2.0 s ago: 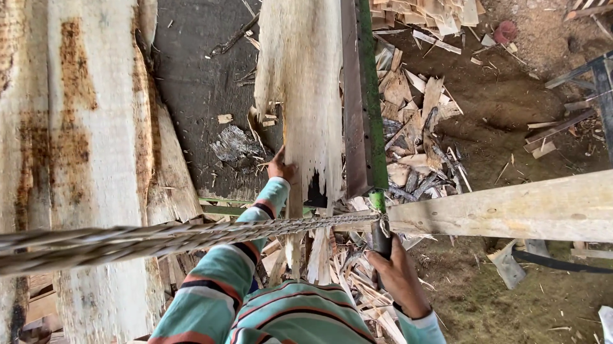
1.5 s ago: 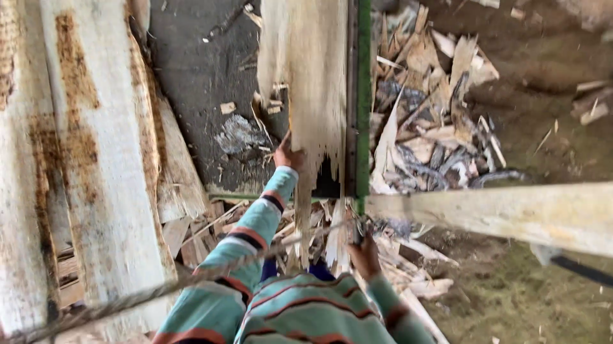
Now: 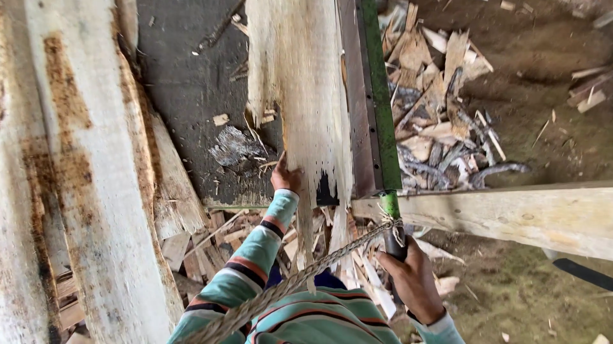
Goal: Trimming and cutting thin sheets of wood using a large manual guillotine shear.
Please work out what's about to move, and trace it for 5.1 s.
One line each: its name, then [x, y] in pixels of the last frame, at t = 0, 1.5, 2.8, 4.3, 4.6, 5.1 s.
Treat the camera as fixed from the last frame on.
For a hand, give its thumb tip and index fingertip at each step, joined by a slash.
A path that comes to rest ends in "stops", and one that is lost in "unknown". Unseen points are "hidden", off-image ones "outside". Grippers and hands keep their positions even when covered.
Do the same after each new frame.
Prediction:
guillotine shear blade arm with handle: [374, 110] [368, 97] [367, 97] [362, 103] [373, 117] [362, 123]
notched wood veneer sheet: [301, 86] [263, 74] [298, 72] [242, 67] [145, 94] [169, 142]
left hand: [299, 166]/[285, 150] [286, 154]/[281, 157] [279, 152]/[271, 135] [253, 137]/[247, 130] [255, 150]/[250, 147] [238, 167]/[242, 165]
right hand: [377, 252]/[383, 249] [368, 247]/[365, 239] [378, 246]/[388, 239] [365, 246]/[372, 237] [380, 243]/[387, 244] [367, 249]/[377, 243]

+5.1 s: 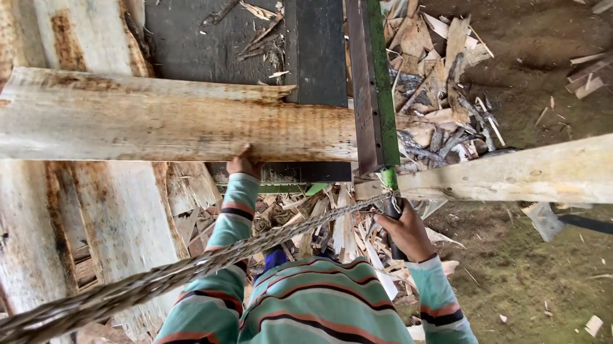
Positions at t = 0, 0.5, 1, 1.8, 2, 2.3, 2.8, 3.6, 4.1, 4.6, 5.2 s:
guillotine shear blade arm with handle: [373, 91] [389, 88] [366, 89] [372, 90] [370, 87] [368, 80] [374, 85] [377, 82] [377, 82] [377, 82] [395, 103]
notched wood veneer sheet: [177, 119] [183, 124] [165, 134] [233, 120] [232, 127] [237, 132] [202, 126] [141, 280] outside [270, 128] [279, 96]
left hand: [245, 145]/[249, 143] [259, 145]/[255, 156] [252, 145]/[254, 151] [236, 187]/[239, 187] [250, 196]/[252, 192] [269, 198]/[260, 190] [198, 191]/[198, 180] [13, 296]/outside [45, 254]/[44, 214] [247, 182]/[247, 177] [262, 172]/[259, 164]
right hand: [378, 216]/[387, 211] [401, 218]/[412, 212] [376, 219]/[380, 218] [380, 216]/[388, 216] [383, 216]/[390, 217] [382, 215]/[387, 215] [382, 213]/[390, 217] [249, 164]/[259, 126] [44, 92]/[41, 56] [320, 172]/[337, 154] [409, 213]/[396, 204]

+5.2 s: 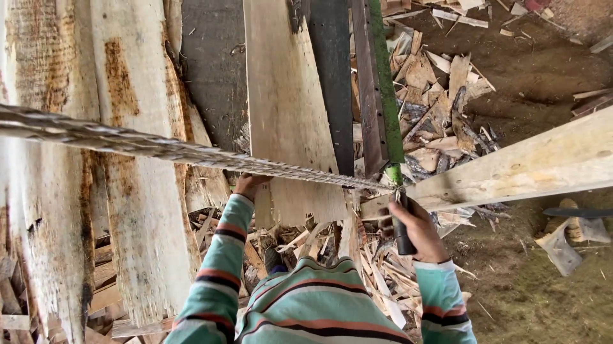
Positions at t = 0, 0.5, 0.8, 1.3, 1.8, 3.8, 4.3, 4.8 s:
guillotine shear blade arm with handle: [377, 96] [375, 77] [368, 86] [358, 89] [369, 102] [348, 52] stops
notched wood veneer sheet: [289, 110] [304, 100] [317, 101] [320, 89] [324, 99] hidden hidden hidden
left hand: [270, 177]/[268, 171] [289, 166]/[283, 156] [302, 154]/[293, 146] [307, 134]/[299, 126] [308, 136]/[300, 129] [120, 267]/[87, 264] [124, 258]/[109, 256] [119, 249]/[117, 243]
right hand: [400, 205]/[389, 201] [386, 212]/[394, 191] [378, 214]/[394, 197] [377, 222]/[387, 208] [372, 228]/[382, 217] unknown

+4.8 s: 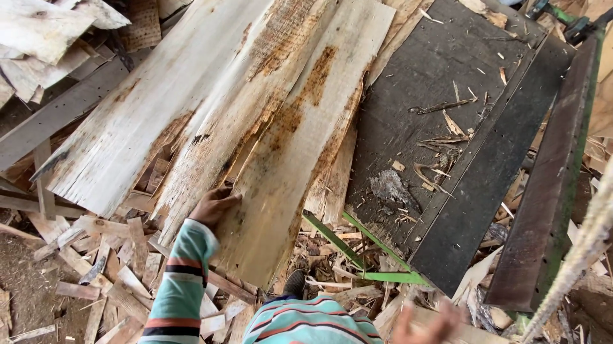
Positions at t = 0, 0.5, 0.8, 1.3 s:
long veneer sheet with brown stains and bark edge: [299, 139] [303, 128] [309, 130] [391, 146]
curled veneer sheet with ragged pointed end: [244, 105] [244, 105] [248, 98] [271, 113]
left hand: [238, 196]/[234, 189] [195, 214]/[205, 215] [185, 218]/[194, 210] [208, 233]/[214, 228]
right hand: [387, 292]/[417, 281] [283, 216]/[297, 218] [290, 204]/[300, 212] [401, 230]/[412, 227]

